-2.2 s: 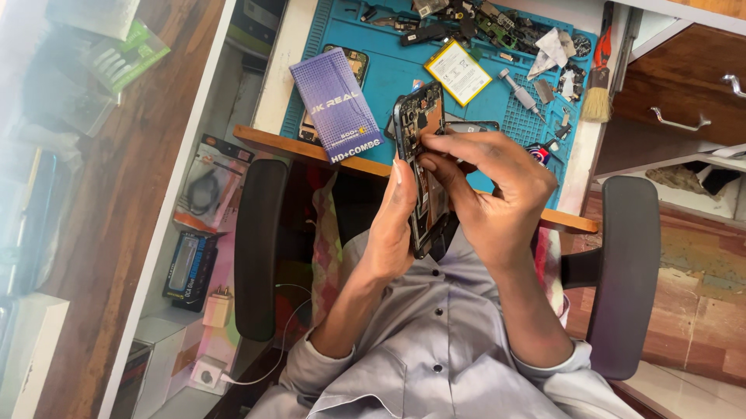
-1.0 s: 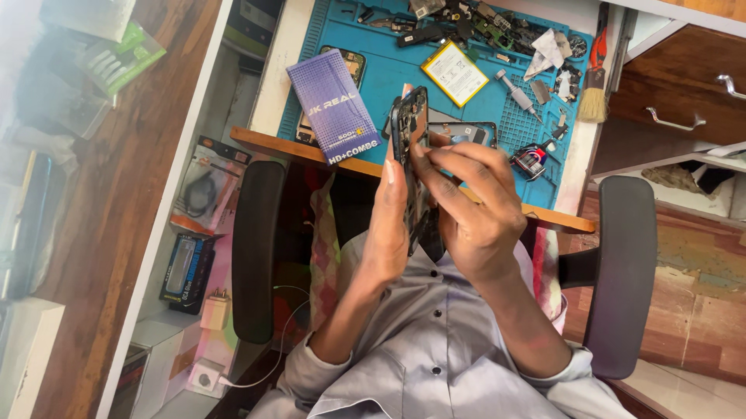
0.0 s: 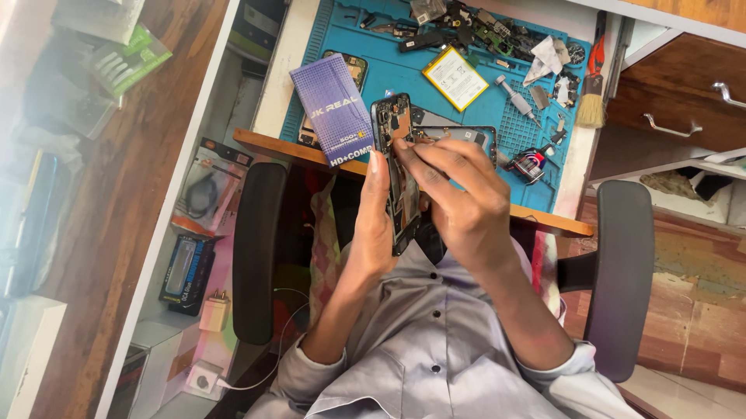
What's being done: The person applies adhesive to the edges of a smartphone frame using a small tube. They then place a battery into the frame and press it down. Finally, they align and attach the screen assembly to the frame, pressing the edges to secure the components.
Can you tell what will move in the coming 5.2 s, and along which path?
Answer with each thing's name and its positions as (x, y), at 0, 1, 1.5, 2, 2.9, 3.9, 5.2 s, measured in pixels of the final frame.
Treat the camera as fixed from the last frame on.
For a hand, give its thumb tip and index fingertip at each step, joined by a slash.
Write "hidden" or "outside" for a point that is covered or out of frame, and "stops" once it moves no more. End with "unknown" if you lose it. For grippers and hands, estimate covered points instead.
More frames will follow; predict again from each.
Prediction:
opened smartphone with black screen: (397, 173) (395, 170) (398, 177) (397, 180) (394, 168) (405, 174) (435, 189)
left hand: (394, 190)/(382, 147) (379, 165)/(389, 122) (380, 193)/(380, 154) (373, 183)/(382, 151) (371, 167)/(399, 133) (356, 154)/(424, 143) (395, 162)/(447, 156)
right hand: (426, 172)/(405, 145) (416, 172)/(402, 150) (419, 174)/(405, 146) (399, 184)/(404, 150) (428, 184)/(404, 159) (404, 212)/(456, 97) (435, 173)/(437, 148)

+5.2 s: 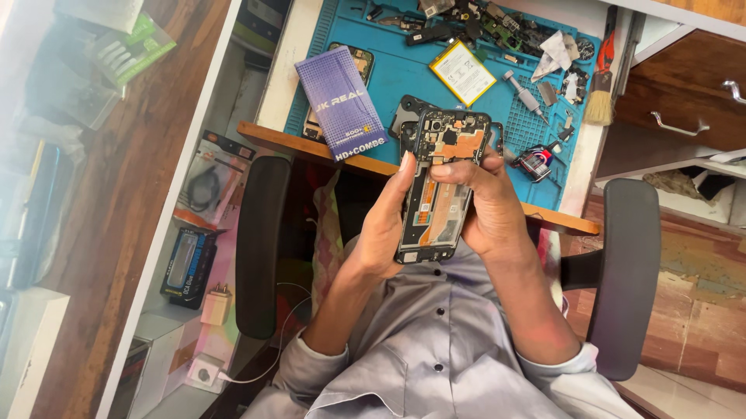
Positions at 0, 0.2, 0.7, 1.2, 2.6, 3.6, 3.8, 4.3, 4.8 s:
opened smartphone with black screen: (442, 187) (441, 187) (437, 188) (418, 171) (414, 172) stops
left hand: (402, 159)/(454, 154) (401, 160)/(455, 155) (397, 163)/(444, 154) (371, 157)/(435, 123) (368, 165)/(426, 137) (380, 165)/(409, 130) (384, 160)/(401, 124) (386, 156)/(412, 122) (387, 154)/(397, 110)
right hand: (443, 171)/(444, 145) (441, 173)/(445, 146) (435, 172)/(436, 141) (443, 199)/(461, 158) (452, 165)/(454, 154) (433, 180)/(434, 152) (428, 170)/(432, 156) (434, 166)/(436, 165) (428, 166)/(428, 136)

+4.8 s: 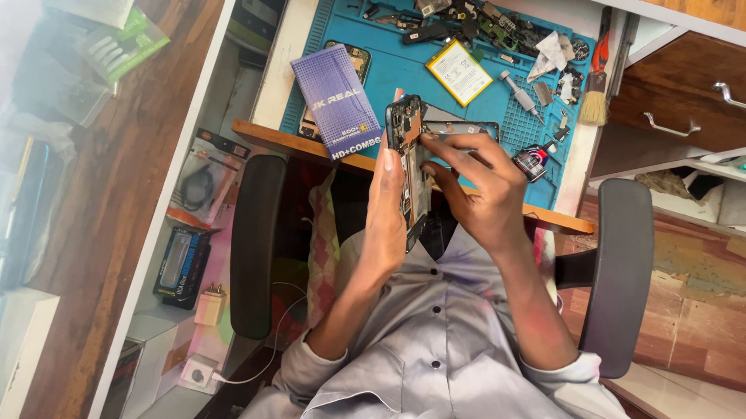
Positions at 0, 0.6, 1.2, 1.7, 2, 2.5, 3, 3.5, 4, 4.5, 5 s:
opened smartphone with black screen: (409, 172) (405, 165) (409, 150) (401, 139) (406, 144) (426, 141) (389, 138) (387, 143) (371, 149) (387, 159) (381, 161)
yellow-edged phone battery: (458, 72) (458, 72) (458, 72) (458, 72) (458, 72) (458, 72) (458, 72) (458, 72) (458, 72) (452, 73) (444, 77)
left hand: (388, 153)/(397, 108) (384, 152)/(392, 107) (390, 153)/(391, 94) (381, 150)/(381, 84) (383, 153)/(387, 85) (432, 171)/(411, 102) (362, 161)/(362, 81) (345, 157)/(394, 118) (332, 167)/(382, 127) (325, 140)/(380, 101) (332, 142)/(385, 107)
right hand: (429, 165)/(429, 134) (418, 159)/(425, 144) (434, 152)/(440, 144) (440, 161)/(440, 135) (420, 173)/(434, 149) (443, 178)/(439, 152) (410, 175)/(413, 167) (415, 189)/(412, 177) (379, 194)/(365, 168) (469, 60)/(481, 50) (455, 67)/(456, 40)

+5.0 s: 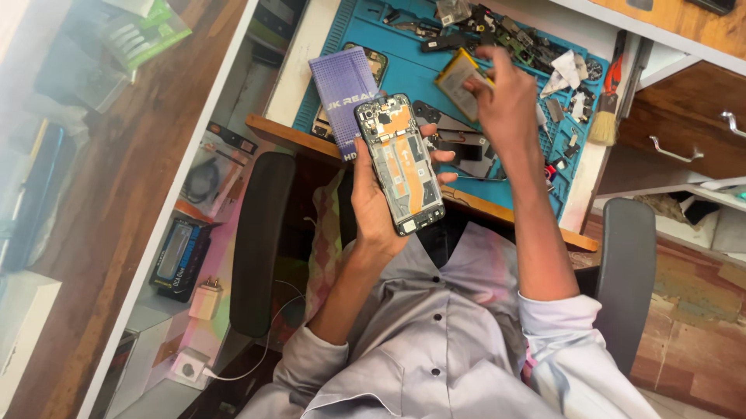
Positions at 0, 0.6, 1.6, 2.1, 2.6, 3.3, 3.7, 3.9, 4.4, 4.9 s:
opened smartphone with black screen: (400, 164) (402, 161) (407, 169) (420, 175) (415, 175) (416, 173) (440, 186) stops
yellow-edged phone battery: (465, 85) (416, 183) (414, 185) (424, 192) (423, 190) (423, 192) (444, 214) stops
left hand: (353, 142)/(408, 111) (357, 148)/(425, 127) (410, 155)/(400, 111) (425, 164)/(407, 110) (399, 151)/(405, 110) (417, 154)/(397, 94) (448, 185)/(441, 134) (452, 190)/(442, 125) (444, 187)/(429, 133) (447, 191)/(440, 138)
right hand: (476, 77)/(479, 50) (424, 179)/(436, 155) (441, 181)/(434, 154) (448, 189)/(450, 172) (434, 202)/(446, 167) (452, 190)/(461, 150) (478, 170)/(471, 134) (474, 170)/(474, 136) (462, 169)/(465, 135) (469, 171)/(469, 136)

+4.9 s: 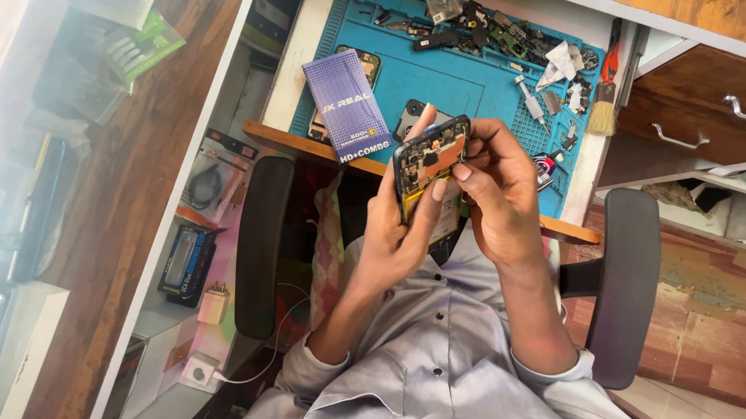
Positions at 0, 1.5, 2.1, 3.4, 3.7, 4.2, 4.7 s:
opened smartphone with black screen: (432, 183) (442, 181) (436, 178) (417, 177) (421, 180) stops
yellow-edged phone battery: (438, 211) (428, 205) (425, 199) hidden hidden hidden hidden
left hand: (438, 188)/(429, 136) (446, 195)/(430, 119) (440, 185)/(417, 113) (439, 196)/(406, 103) (439, 205)/(408, 100) (442, 209)/(409, 104) (442, 206)/(412, 105)
right hand: (459, 167)/(458, 132) (439, 185)/(462, 131) (442, 174)/(451, 128) (432, 207)/(432, 179) (433, 213)/(435, 187) stops

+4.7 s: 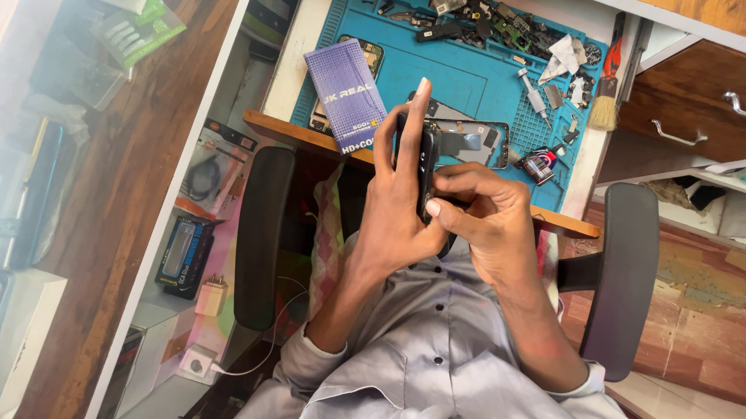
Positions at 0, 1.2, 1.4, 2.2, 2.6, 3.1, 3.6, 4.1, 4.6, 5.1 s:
opened smartphone with black screen: (424, 177) (421, 176) (419, 175) (418, 172) (418, 172) (417, 169) (432, 147) (441, 136) (439, 133) (399, 119)
left hand: (443, 202)/(414, 100) (442, 195)/(420, 101) (441, 196)/(418, 103) (440, 195)/(417, 100) (437, 191)/(420, 95) (438, 189)/(418, 95) (451, 168)/(434, 76) (452, 155)/(451, 71) (460, 156)/(446, 66) (427, 130)/(344, 22)
right hand: (433, 211)/(439, 185) (431, 209)/(434, 189) (429, 209)/(431, 189) (429, 203)/(431, 186) (429, 200)/(431, 184) (428, 197)/(430, 178) (447, 174)/(449, 157) (453, 159)/(455, 143) (465, 145)/(453, 135) (475, 163)/(486, 111)

